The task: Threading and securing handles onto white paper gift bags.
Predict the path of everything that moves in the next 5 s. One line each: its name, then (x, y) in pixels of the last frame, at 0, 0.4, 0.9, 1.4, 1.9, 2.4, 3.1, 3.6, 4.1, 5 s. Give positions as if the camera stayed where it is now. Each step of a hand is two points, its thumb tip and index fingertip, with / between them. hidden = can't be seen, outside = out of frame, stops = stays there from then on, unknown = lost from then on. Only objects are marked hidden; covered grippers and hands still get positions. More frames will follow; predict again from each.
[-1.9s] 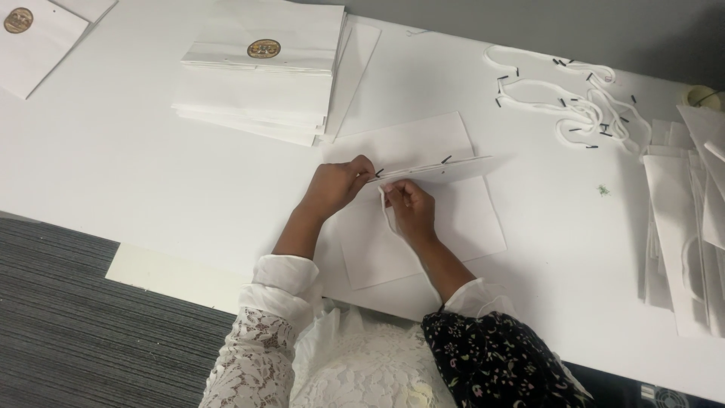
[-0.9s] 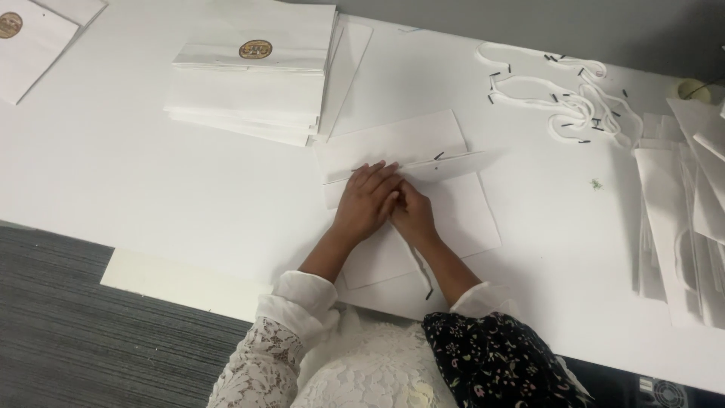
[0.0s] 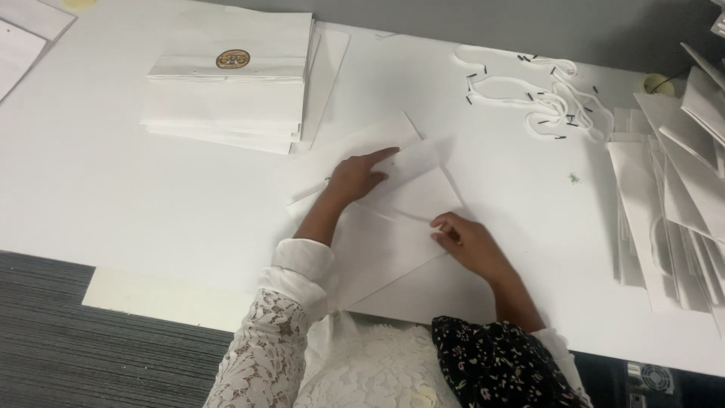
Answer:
white cord handle with black tips: (397, 215) (390, 209) (389, 213) (389, 214) (387, 220) (389, 222) (392, 224) (393, 226) (397, 217) (421, 218)
left hand: (385, 177)/(396, 147) (373, 174)/(381, 153) (370, 173)/(375, 156) (374, 160)/(370, 171) (376, 160)/(370, 175) (383, 169)/(375, 186) (387, 179)/(380, 187) (392, 184)/(393, 179) (391, 181)/(386, 177) (386, 256)/(367, 212)
right hand: (434, 235)/(433, 229) (431, 230)/(435, 212) (421, 243)/(423, 240) (429, 249)/(420, 238) (408, 183)/(408, 179) (396, 177)/(400, 176) (398, 179)/(407, 180) (405, 181)/(411, 179) (410, 173)/(413, 182) (437, 202)/(450, 195)

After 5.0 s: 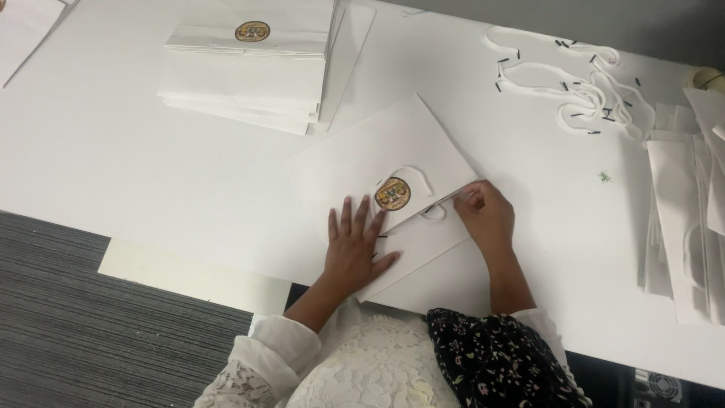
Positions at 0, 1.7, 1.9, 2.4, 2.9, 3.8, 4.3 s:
left hand: (397, 252)/(381, 206) (387, 227)/(372, 193) (389, 225)/(376, 192) (385, 227)/(380, 207) stops

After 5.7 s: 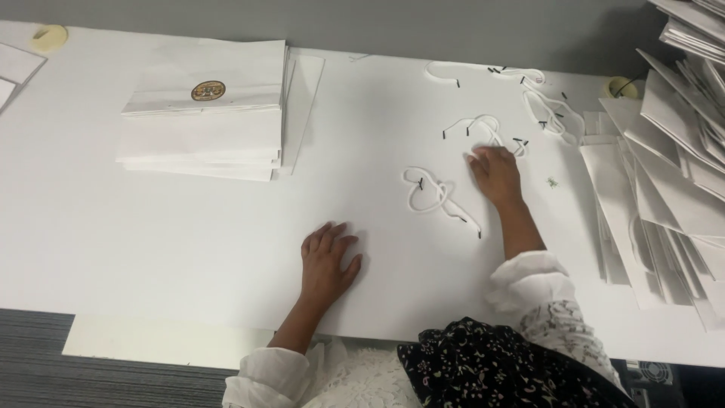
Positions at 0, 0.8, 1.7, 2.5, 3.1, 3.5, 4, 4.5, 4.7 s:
white paper gift bag with round logo: (205, 100) (205, 100) (205, 100) (205, 100) (205, 100) (205, 100) (202, 113) (254, 162) (309, 191)
white cord handle with black tips: hidden hidden hidden (486, 177) (499, 158) (506, 165) stops
bunch of white cord handles: (515, 117) (531, 110) (516, 89) (507, 100) stops
left hand: (357, 257)/(352, 239) (358, 259)/(353, 240) (361, 264)/(350, 236) (359, 259)/(350, 236) (358, 262)/(351, 240) (330, 229)/(329, 222) (286, 165)/(254, 137) (324, 226)/(312, 204) (369, 267)/(357, 243)
right hand: (471, 161)/(483, 147) (463, 198)/(481, 175) (490, 122)/(527, 103) (494, 195)/(503, 177) (469, 185)/(477, 169) (397, 236)/(397, 212) (395, 238)/(395, 215) (395, 238)/(396, 214) (400, 235)/(400, 213)

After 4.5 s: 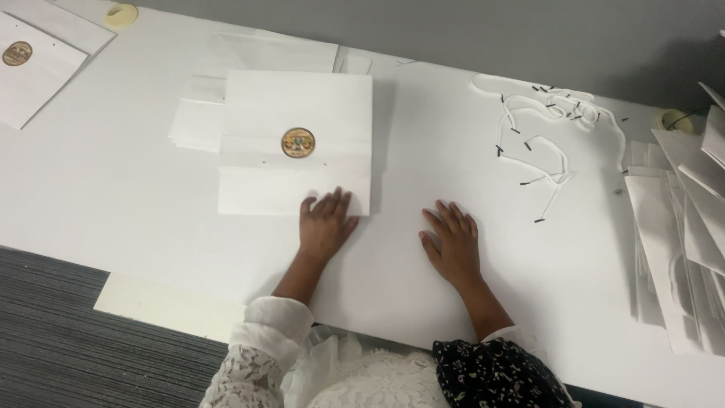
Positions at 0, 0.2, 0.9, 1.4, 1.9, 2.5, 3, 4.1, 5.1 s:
white paper gift bag with round logo: (296, 144) (345, 178) (408, 222) (418, 223) (418, 223) (418, 223) (418, 223) (392, 213) (400, 209)
white cord handle with black tips: (560, 186) (560, 186) (560, 186) (560, 186) (561, 193) (584, 202) (605, 268) (528, 238) (518, 218)
white cord handle with black tips: (546, 173) (546, 173) (546, 173) (546, 173) (546, 173) (549, 184) (537, 200) (536, 158) (536, 158)
left hand: (353, 215)/(345, 192) (394, 261)/(384, 236) (407, 273)/(410, 258) (384, 249)/(380, 235) (377, 248)/(384, 239) (377, 251)/(382, 239) (376, 252)/(382, 239) (341, 211)/(353, 204) (358, 206)/(348, 199)
right hand: (423, 235)/(426, 212) (428, 233)/(431, 211) (450, 253)/(455, 225) (536, 227)/(550, 212) (539, 221)/(543, 219) (616, 189)/(617, 190) (660, 198)/(671, 181) (539, 189)/(529, 174) (465, 175)/(455, 168)

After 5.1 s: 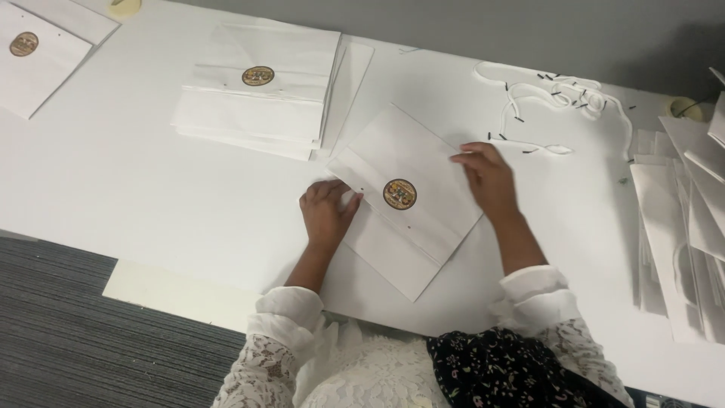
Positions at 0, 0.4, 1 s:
white cord handle with black tips: (519, 210) (446, 188) (443, 191)
left hand: (358, 197)/(348, 190) (365, 203)/(359, 188) (371, 208)/(364, 191)
right hand: (466, 165)/(456, 158) (385, 178)/(375, 173) (383, 181)/(372, 177)

